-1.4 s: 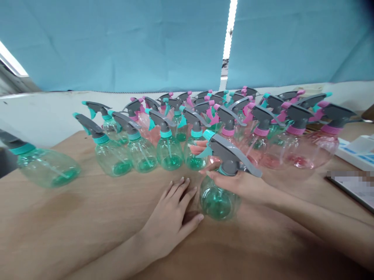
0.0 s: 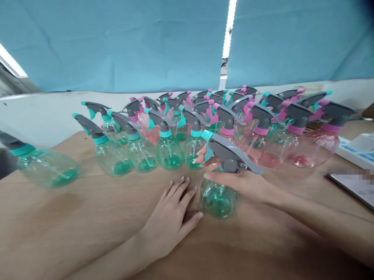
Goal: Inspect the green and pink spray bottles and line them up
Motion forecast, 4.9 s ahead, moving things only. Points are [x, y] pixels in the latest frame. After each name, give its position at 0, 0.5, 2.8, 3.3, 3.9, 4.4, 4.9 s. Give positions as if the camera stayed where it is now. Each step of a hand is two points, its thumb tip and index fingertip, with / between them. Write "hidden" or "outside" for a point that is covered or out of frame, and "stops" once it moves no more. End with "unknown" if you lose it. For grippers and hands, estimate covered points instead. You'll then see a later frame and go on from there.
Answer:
green spray bottle with grey and teal trigger: [222, 183] [224, 183] [223, 183] [223, 183] [223, 182] [205, 191] [158, 207]
left hand: [201, 214]/[197, 190] [201, 214]/[198, 189] [200, 214]/[197, 190] [200, 214]/[198, 189] [200, 215]/[198, 189] [205, 224]/[195, 185] [179, 230]/[159, 188]

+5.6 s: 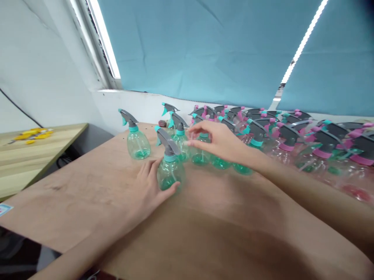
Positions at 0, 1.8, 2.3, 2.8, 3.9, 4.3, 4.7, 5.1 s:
green spray bottle with grey and teal trigger: [170, 166] [159, 138] stops
green spray bottle with grey and teal trigger: [181, 140] [181, 159] [217, 178] [270, 185] [287, 184] [288, 185] stops
left hand: [177, 180]/[166, 158] [173, 165]/[168, 151] [225, 197]/[214, 167] [285, 208]/[269, 174] [264, 209]/[254, 186] stops
right hand: [188, 144]/[188, 134] [171, 132]/[172, 125] [230, 174]/[218, 141] [284, 168]/[275, 157] [288, 160]/[281, 157] [290, 161]/[284, 163] [292, 160]/[286, 164] [292, 161]/[279, 162]

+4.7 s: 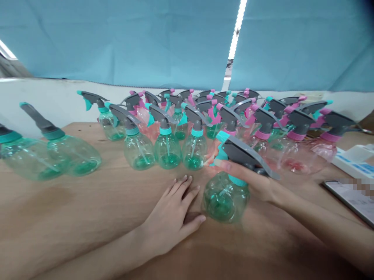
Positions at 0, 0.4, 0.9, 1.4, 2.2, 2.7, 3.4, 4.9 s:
right hand: [217, 163]/[215, 167] [219, 163]/[211, 165] [215, 167]/[208, 164] [216, 171]/[211, 167] [216, 163]/[208, 161] [220, 164]/[213, 167] [216, 166]/[207, 161] [217, 165]/[204, 152]

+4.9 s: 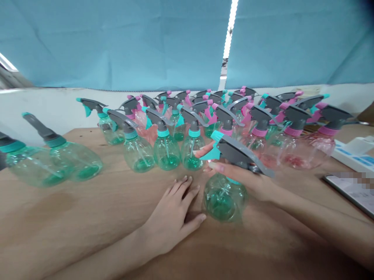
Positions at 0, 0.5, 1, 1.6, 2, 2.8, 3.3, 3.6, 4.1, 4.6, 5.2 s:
right hand: [212, 165]/[200, 153] [212, 165]/[203, 165] [215, 163]/[214, 171] [209, 165]/[202, 153] [209, 166]/[200, 149] [210, 167]/[200, 155] [210, 167]/[205, 167] [212, 165]/[213, 166] [211, 168]/[206, 162] [212, 169]/[203, 156] [215, 170]/[204, 154]

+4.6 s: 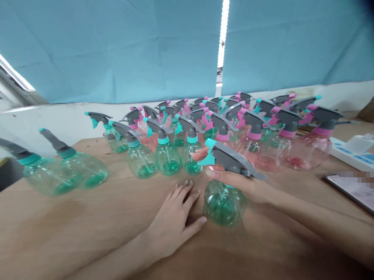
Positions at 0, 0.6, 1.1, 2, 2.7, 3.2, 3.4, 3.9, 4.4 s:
green spray bottle with grey and teal trigger: [226, 190] [225, 189] [225, 190] [227, 190] [223, 191] [225, 195] [218, 196] [121, 205] [103, 178]
left hand: [205, 220]/[200, 193] [205, 220]/[201, 192] [206, 220]/[201, 193] [205, 220]/[201, 193] [206, 220]/[201, 193] [206, 220]/[200, 199] [195, 220]/[192, 201] [94, 226]/[104, 218] [90, 222]/[97, 214]
right hand: [208, 173]/[199, 161] [211, 174]/[199, 159] [211, 173]/[205, 170] [210, 173]/[211, 173] [207, 172]/[205, 165] [226, 197]/[223, 173] [216, 199]/[217, 181] [105, 208]/[117, 184] [89, 173]/[99, 167]

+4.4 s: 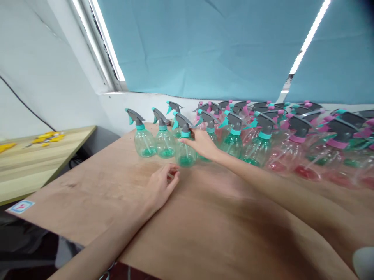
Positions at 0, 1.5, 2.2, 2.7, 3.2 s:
green spray bottle with grey and teal trigger: [186, 145] [187, 137] stops
green spray bottle with grey and teal trigger: [209, 137] [209, 137] [209, 140] [219, 157] [266, 178]
left hand: [178, 173]/[180, 170] [178, 171]/[177, 165] [182, 174]/[182, 168] [211, 179]/[202, 161] [271, 206]/[259, 168]
right hand: [181, 138]/[184, 137] [202, 131]/[200, 132] [206, 120]/[205, 112] [219, 132]/[213, 121] [289, 154]/[274, 135]

